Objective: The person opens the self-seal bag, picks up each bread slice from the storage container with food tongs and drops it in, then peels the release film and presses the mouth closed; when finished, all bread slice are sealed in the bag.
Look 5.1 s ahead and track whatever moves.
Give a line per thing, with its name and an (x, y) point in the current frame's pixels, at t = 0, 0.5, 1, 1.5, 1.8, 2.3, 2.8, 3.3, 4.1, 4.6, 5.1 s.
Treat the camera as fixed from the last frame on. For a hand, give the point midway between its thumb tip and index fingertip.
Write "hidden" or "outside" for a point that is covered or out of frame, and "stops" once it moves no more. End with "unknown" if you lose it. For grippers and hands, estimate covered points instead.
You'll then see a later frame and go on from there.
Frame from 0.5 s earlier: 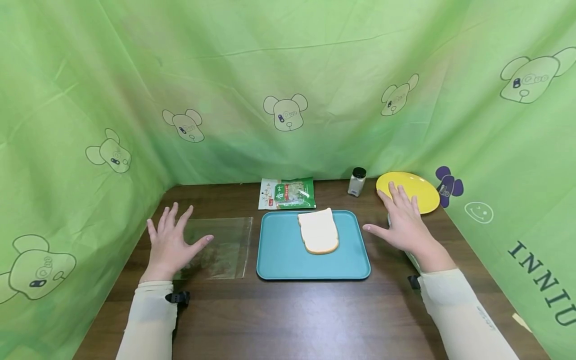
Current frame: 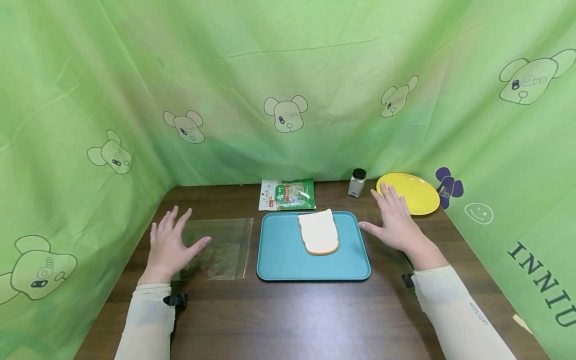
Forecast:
left hand: (200, 224) (200, 225) (201, 226) (205, 228) (209, 230) (214, 233) (219, 235) (221, 238) (225, 243) stops
right hand: (372, 207) (354, 208) (340, 209) (323, 210) (314, 210) (303, 211) (290, 216) (275, 227) (261, 239) (255, 246) (250, 252)

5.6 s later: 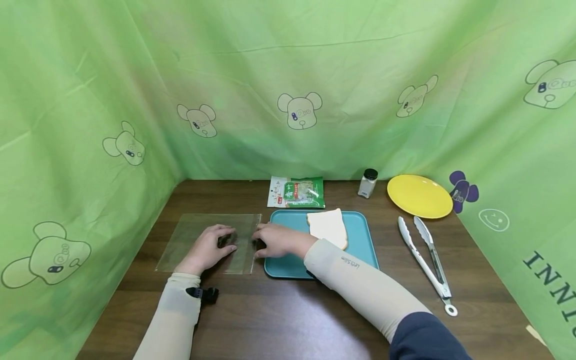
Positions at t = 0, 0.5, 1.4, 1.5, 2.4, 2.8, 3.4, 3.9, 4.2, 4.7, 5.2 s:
left hand: (238, 240) (238, 242) (235, 240) (234, 239) (225, 231) stops

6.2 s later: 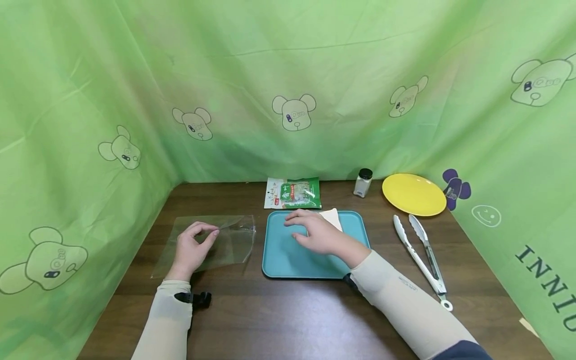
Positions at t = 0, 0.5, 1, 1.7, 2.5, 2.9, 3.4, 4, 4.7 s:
right hand: (291, 231) (316, 228) (342, 229) (387, 231) (421, 238) (427, 243) (427, 248) (427, 251) (430, 252)

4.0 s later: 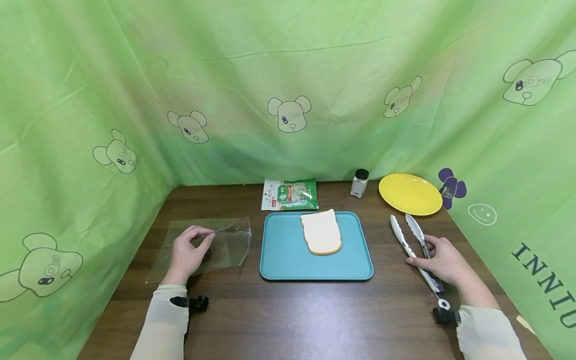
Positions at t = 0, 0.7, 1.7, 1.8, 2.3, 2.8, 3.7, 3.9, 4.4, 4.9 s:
white and metal food tongs: (420, 254) (423, 253) (429, 239) (429, 239) (426, 240) (422, 237) (406, 239) (400, 241) (387, 248) (380, 254)
right hand: (424, 250) (427, 252) (429, 236) (429, 235) (425, 234) (422, 237) (404, 235) (398, 237) (386, 245) (378, 254)

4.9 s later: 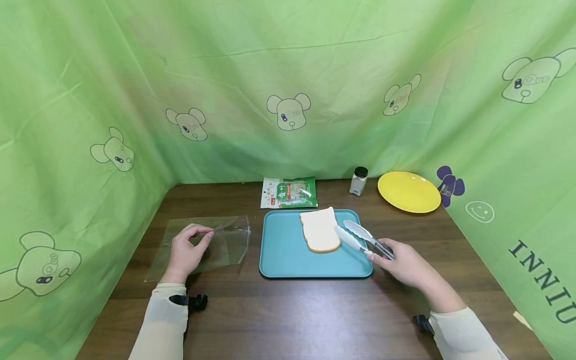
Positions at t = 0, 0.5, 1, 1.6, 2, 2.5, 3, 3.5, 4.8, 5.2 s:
white and metal food tongs: (379, 251) (373, 254) (372, 251) (375, 245) (374, 248) (373, 255) (372, 256) (371, 256) (368, 239) (363, 236)
slice of white bread: (320, 230) (320, 230) (319, 231) (317, 236) (317, 236) (317, 236) (317, 236) (316, 236) (313, 225) (308, 222)
right hand: (377, 252) (370, 255) (371, 253) (373, 248) (373, 249) (371, 258) (370, 258) (372, 258) (369, 243) (365, 240)

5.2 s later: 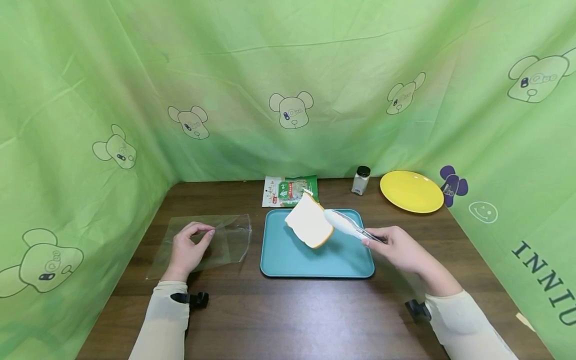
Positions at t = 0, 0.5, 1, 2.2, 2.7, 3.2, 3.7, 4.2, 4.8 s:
white and metal food tongs: (365, 236) (354, 235) (334, 235) (302, 242) (300, 244) (300, 244) (294, 241) (281, 238) (274, 235)
slice of white bread: (310, 221) (297, 223) (278, 230) (247, 243) (245, 245) (245, 245) (239, 243) (230, 242) (223, 237)
right hand: (367, 239) (355, 238) (335, 238) (301, 247) (299, 248) (300, 248) (293, 244) (280, 243) (272, 240)

